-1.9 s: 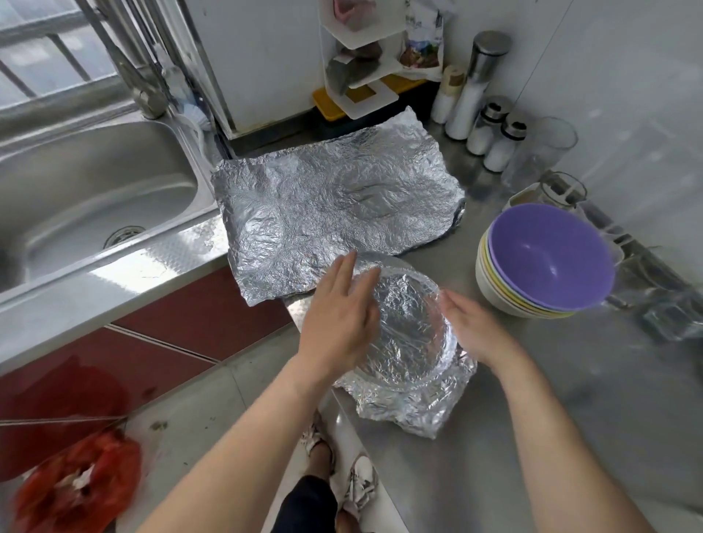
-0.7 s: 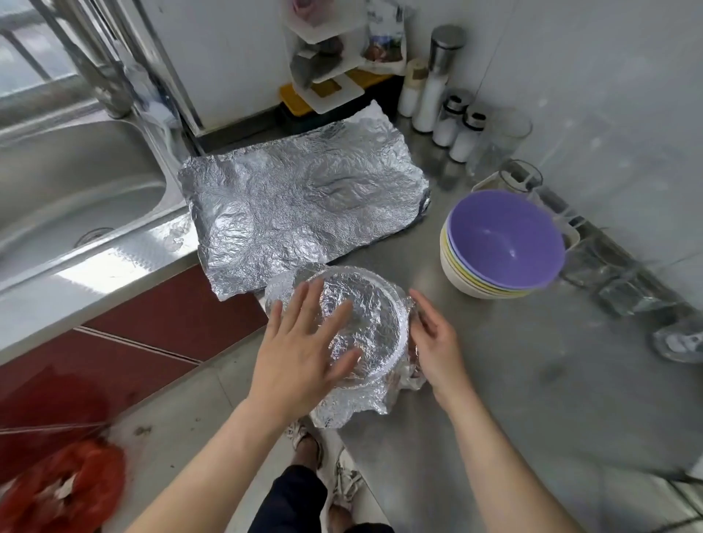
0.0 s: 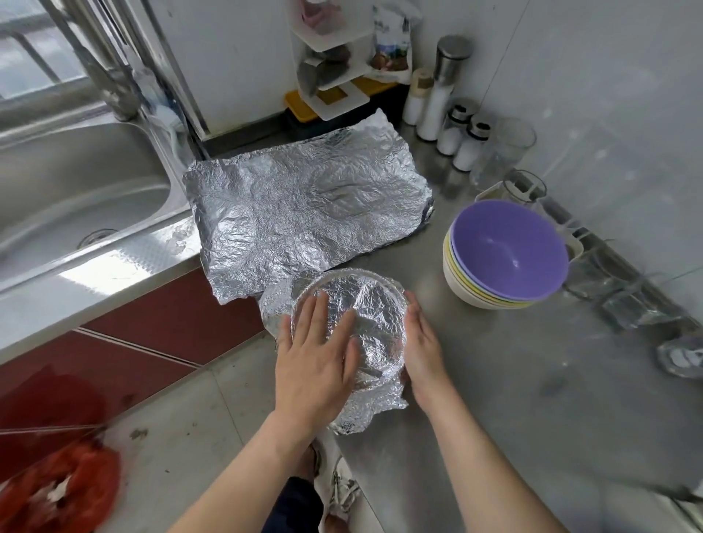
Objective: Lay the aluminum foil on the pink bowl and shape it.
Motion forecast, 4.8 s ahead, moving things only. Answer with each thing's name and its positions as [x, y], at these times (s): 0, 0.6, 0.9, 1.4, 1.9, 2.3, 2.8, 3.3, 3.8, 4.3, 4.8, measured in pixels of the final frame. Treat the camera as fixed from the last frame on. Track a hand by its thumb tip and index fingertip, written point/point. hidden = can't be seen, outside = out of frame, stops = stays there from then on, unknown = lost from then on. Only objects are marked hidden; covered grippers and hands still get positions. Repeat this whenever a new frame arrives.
pink bowl: [349, 332] [346, 330] [348, 331] [359, 339] [344, 329] [344, 327] [342, 328] [331, 324] [335, 322] stops
aluminum foil sheet: [349, 330] [349, 330] [349, 331] [360, 341] [344, 328] [344, 325] [342, 326] [331, 325] [335, 322] stops
left hand: [352, 338]/[348, 312] [342, 325]/[339, 297] [339, 281]/[335, 258] [335, 286]/[335, 273] [294, 285]/[304, 286] [291, 285]/[300, 282] [297, 291]/[286, 266] [377, 335]/[365, 296] [377, 372]/[377, 318] [380, 367]/[393, 319] [395, 350]/[393, 310]
right hand: [407, 305]/[409, 287] [377, 281]/[373, 279] [374, 275]/[368, 264] [344, 276]/[341, 284] [381, 268]/[368, 257] [390, 299]/[381, 288] [387, 295]/[384, 288] [382, 292]/[380, 276] [401, 334]/[389, 290] [395, 330]/[391, 302] [399, 318]/[388, 305]

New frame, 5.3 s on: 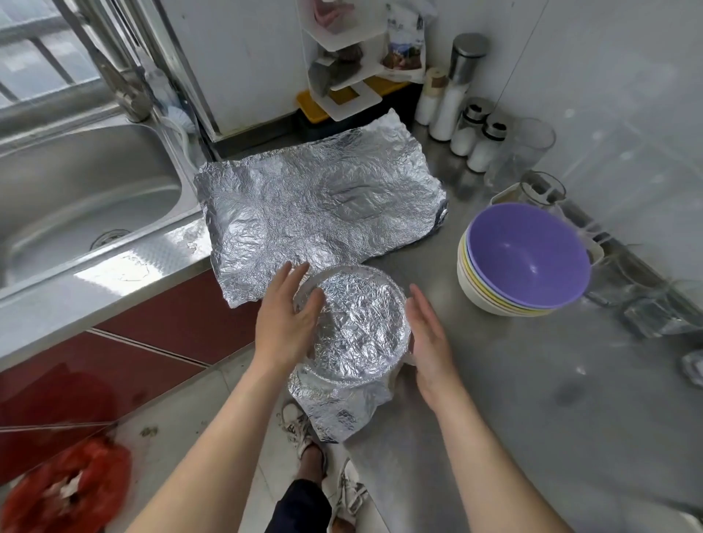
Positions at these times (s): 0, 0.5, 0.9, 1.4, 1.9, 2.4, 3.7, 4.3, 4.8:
pink bowl: [353, 326] [353, 330] [349, 331] [356, 339] [357, 349] [350, 337] [351, 333] [347, 341] [349, 343]
aluminum foil sheet: [353, 324] [353, 328] [349, 330] [356, 337] [357, 348] [350, 335] [351, 331] [347, 338] [349, 342]
left hand: [321, 287]/[309, 260] [307, 296]/[305, 275] [299, 306]/[298, 285] [306, 298]/[310, 279] [347, 281]/[353, 275] [287, 312]/[285, 288] [308, 278]/[295, 259] [285, 314]/[278, 300] [329, 274]/[332, 283]
right hand: [407, 303]/[409, 284] [409, 306]/[405, 291] [395, 293]/[406, 273] [379, 276]/[377, 303] [368, 275]/[365, 262] [408, 320]/[400, 296] [396, 292]/[393, 286] [361, 280]/[354, 272] [372, 283]/[387, 313]

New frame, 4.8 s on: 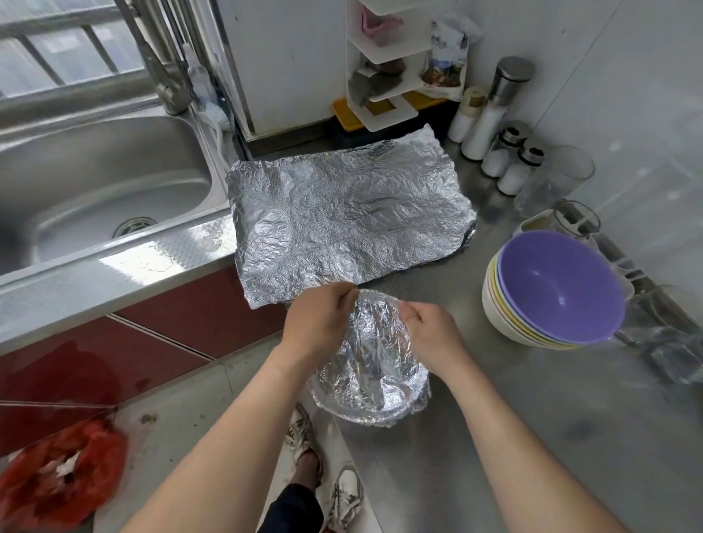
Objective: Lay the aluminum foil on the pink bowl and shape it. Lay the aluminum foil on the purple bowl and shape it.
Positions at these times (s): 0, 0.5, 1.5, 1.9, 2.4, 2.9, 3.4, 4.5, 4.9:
pink bowl: [369, 357] [376, 359] [379, 350] [379, 354] [383, 326] [382, 333] [384, 331] [477, 204] [507, 262]
aluminum foil sheet: [369, 356] [376, 357] [380, 349] [380, 353] [383, 322] [382, 329] [385, 328] [482, 198] [512, 257]
purple bowl: [561, 287] [561, 287] [561, 287] [561, 287] [561, 287] [561, 287] [563, 288] [495, 375] [495, 375]
stack of green and yellow bowls: [544, 304] [544, 304] [544, 304] [544, 304] [544, 304] [544, 304] [545, 298] [484, 380] [484, 380]
left hand: [356, 285]/[357, 294] [355, 296]/[352, 300] [337, 309]/[328, 291] [360, 287]/[366, 286] [330, 293]/[313, 275] [331, 305]/[325, 282] [331, 304]/[327, 281] [424, 209]/[423, 197] [467, 268]/[449, 237]
right hand: [398, 299]/[411, 331] [377, 287]/[371, 276] [420, 318]/[426, 293] [438, 311]/[427, 307] [448, 308]/[441, 304] [442, 309]/[438, 305] [527, 323]/[515, 314] [584, 235]/[552, 242] [550, 275]/[542, 267]

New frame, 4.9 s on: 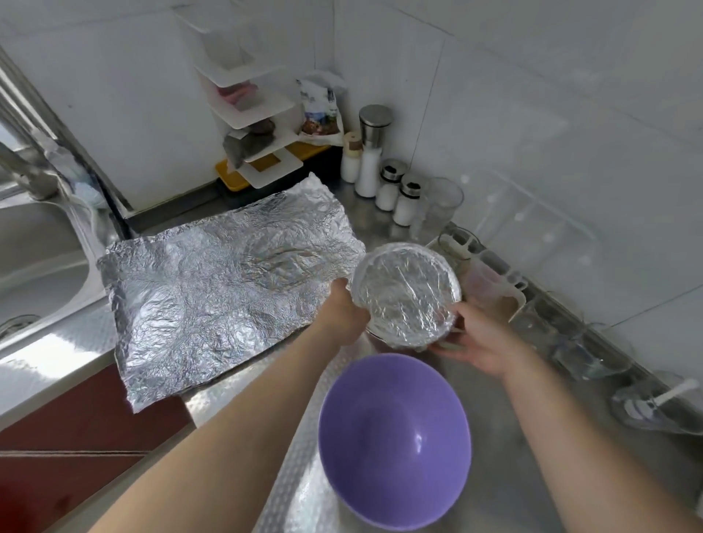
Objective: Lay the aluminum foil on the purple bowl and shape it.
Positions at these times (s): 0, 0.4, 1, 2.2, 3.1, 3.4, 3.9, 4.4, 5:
pink bowl: [404, 298] [411, 301] [315, 238] [191, 221] [182, 218] stops
aluminum foil sheet: [405, 293] [414, 295] [321, 226] [186, 214] [178, 209] stops
aluminum foil sheet: [231, 286] [239, 281] [266, 340] [273, 336] stops
purple bowl: [394, 441] [394, 441] [394, 441] [394, 441] [394, 441] [395, 430] [482, 427] [553, 412] [553, 412]
stack of green and yellow bowls: [397, 430] [397, 430] [397, 430] [397, 430] [397, 430] [395, 437] [474, 429] [499, 426] [533, 423]
left hand: [363, 315]/[345, 284] [296, 338]/[285, 300] [297, 367]/[303, 327] [136, 194]/[145, 191] [221, 274]/[232, 259] [329, 384]/[326, 362] [436, 467]/[423, 428] [395, 414]/[392, 368] [297, 418]/[297, 409]
right hand: [440, 306]/[435, 297] [450, 319]/[442, 297] [365, 250]/[357, 254] [195, 244]/[196, 243] [257, 256]/[261, 252] [358, 362]/[374, 330] [484, 360]/[485, 352] [412, 346]/[399, 317] [363, 374]/[356, 373]

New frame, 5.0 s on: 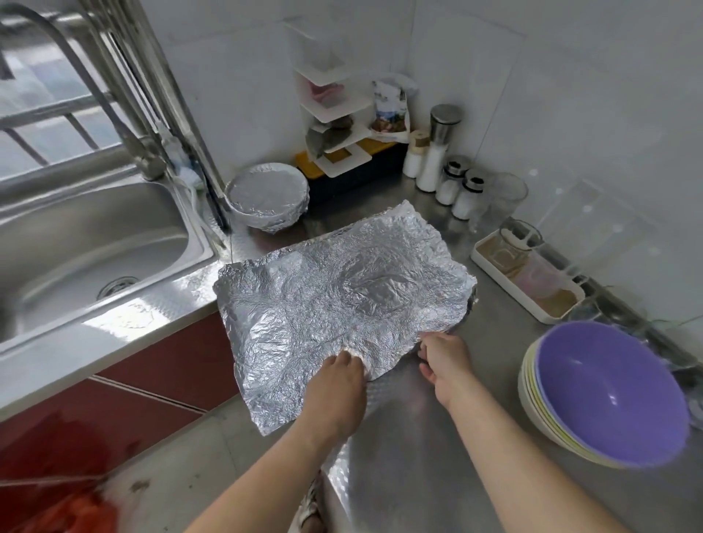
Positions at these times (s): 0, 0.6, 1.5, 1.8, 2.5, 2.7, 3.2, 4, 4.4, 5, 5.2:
aluminum foil sheet: [343, 304] [345, 315] [346, 362] [353, 363] [352, 319] [357, 320] [360, 324] [370, 320] stops
left hand: [362, 374]/[362, 368] [424, 392]/[417, 388] [230, 396]/[272, 375] [250, 401]/[276, 380] [278, 380]/[268, 393] [282, 376]/[256, 400] [289, 380]/[270, 400] [364, 379]/[340, 335] [368, 383]/[341, 336] [367, 383]/[342, 335] [378, 352]/[365, 319]
right hand: [422, 343]/[415, 343] [435, 298]/[456, 270] [446, 397]/[414, 381] [441, 391]/[418, 381] [426, 384]/[444, 409] [432, 377]/[458, 403] [440, 380]/[455, 401] [364, 391]/[379, 354] [414, 397]/[441, 356] [388, 347]/[396, 315] [390, 347]/[398, 319]

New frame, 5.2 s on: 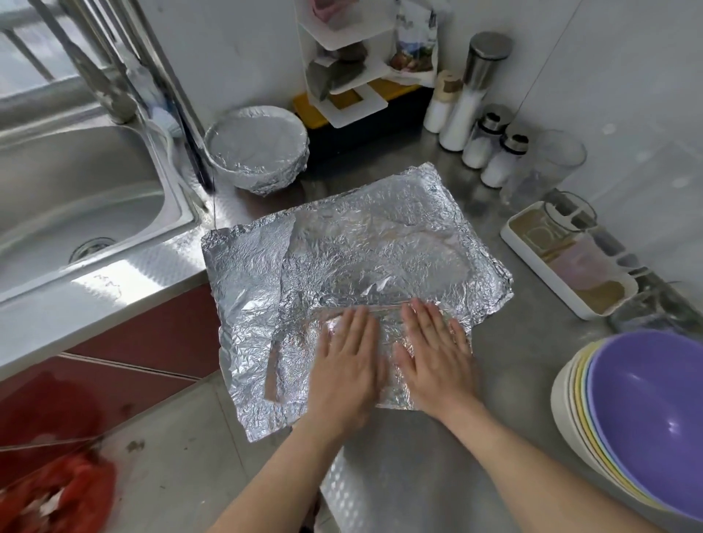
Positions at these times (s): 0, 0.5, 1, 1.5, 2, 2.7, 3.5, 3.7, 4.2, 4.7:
aluminum foil sheet: [373, 310] [371, 316] [374, 314] [352, 335] [334, 339] [295, 161] [352, 322] [358, 346] [364, 310] [372, 305]
purple bowl: [663, 424] [663, 424] [663, 424] [663, 424] [684, 426] [581, 314] [433, 341] [407, 346] [354, 356] hidden
left hand: [386, 349]/[371, 308] [318, 331]/[300, 293] [303, 359]/[271, 321] [275, 360]/[272, 369] [283, 385]/[296, 308] [279, 360]/[259, 242] [431, 457]/[470, 427] [390, 412]/[393, 375] [255, 322]/[191, 288] [267, 332]/[252, 309]
right hand: [399, 342]/[410, 307] [400, 344]/[409, 307] [443, 358]/[476, 318] [455, 392]/[455, 396] [591, 388]/[587, 404] [542, 343]/[551, 342] [443, 383]/[424, 400] [446, 375]/[445, 374] [468, 322]/[469, 322] [453, 331]/[481, 277]

